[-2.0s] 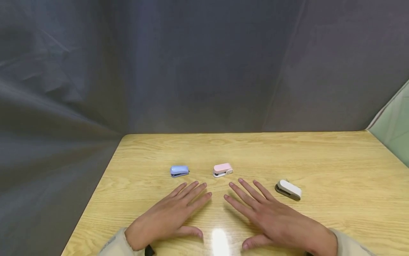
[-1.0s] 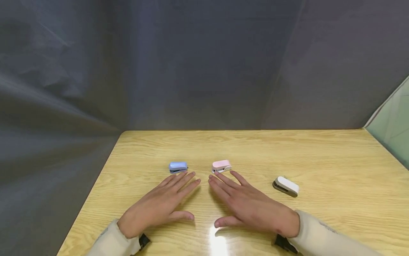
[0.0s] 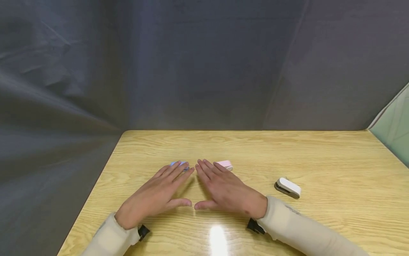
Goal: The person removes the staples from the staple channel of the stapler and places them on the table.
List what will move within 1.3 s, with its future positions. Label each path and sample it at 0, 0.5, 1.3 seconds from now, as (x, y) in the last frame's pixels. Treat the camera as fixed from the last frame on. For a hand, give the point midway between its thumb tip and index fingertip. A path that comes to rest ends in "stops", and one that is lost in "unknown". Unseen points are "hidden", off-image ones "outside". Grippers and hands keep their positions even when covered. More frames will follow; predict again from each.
left hand: (196, 185) (186, 174) (175, 169)

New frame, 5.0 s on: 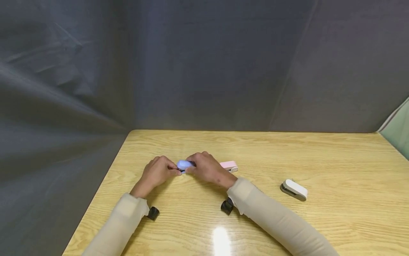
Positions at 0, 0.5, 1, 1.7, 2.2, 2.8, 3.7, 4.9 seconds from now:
right hand: (189, 168) (192, 168) (195, 166) (196, 164) (195, 155) (189, 159) (191, 172) (188, 169)

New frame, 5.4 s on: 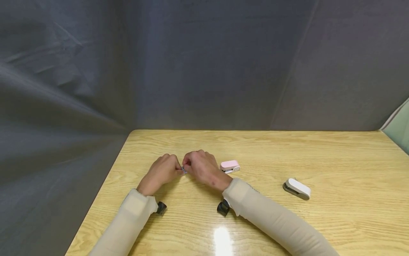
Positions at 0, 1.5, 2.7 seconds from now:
small blue stapler: (183, 170) (188, 169) (195, 167)
short strip of silver staples: (184, 168) (190, 186) (190, 186)
left hand: (184, 176) (186, 177) (193, 175)
right hand: (189, 167) (199, 169) (224, 171)

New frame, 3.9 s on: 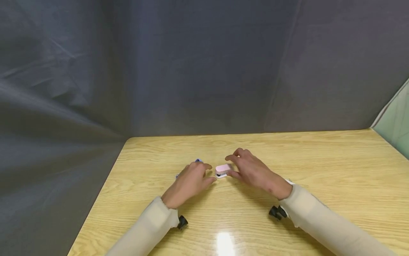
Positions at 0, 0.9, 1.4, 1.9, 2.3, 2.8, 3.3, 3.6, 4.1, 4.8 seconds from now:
right hand: (232, 167) (229, 172) (229, 174) (229, 173) (232, 171) (233, 169) (235, 165) (237, 162) (234, 154) (227, 170)

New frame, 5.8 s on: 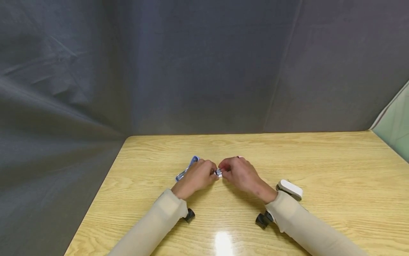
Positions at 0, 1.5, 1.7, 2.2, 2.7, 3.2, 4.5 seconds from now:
small pink and white stapler: (220, 173) (218, 173) (219, 173) (229, 168) stops
short strip of silver staples: hidden (219, 170) (221, 170) (228, 183) (230, 188) (231, 191) (231, 192)
left hand: (223, 176) (223, 176) (223, 177) (223, 177) (223, 177) (223, 179) (233, 186)
right hand: (225, 171) (224, 170) (227, 172) (234, 185) (235, 191) (238, 193) (247, 194)

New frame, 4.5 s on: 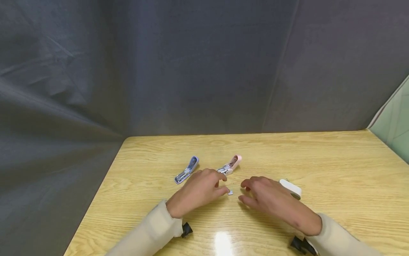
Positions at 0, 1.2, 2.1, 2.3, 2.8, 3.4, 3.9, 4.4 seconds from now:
left hand: (232, 186) (274, 186) (287, 184) (286, 189) (285, 191) stops
right hand: (246, 194) (297, 192) (295, 188) (292, 187) (289, 188) stops

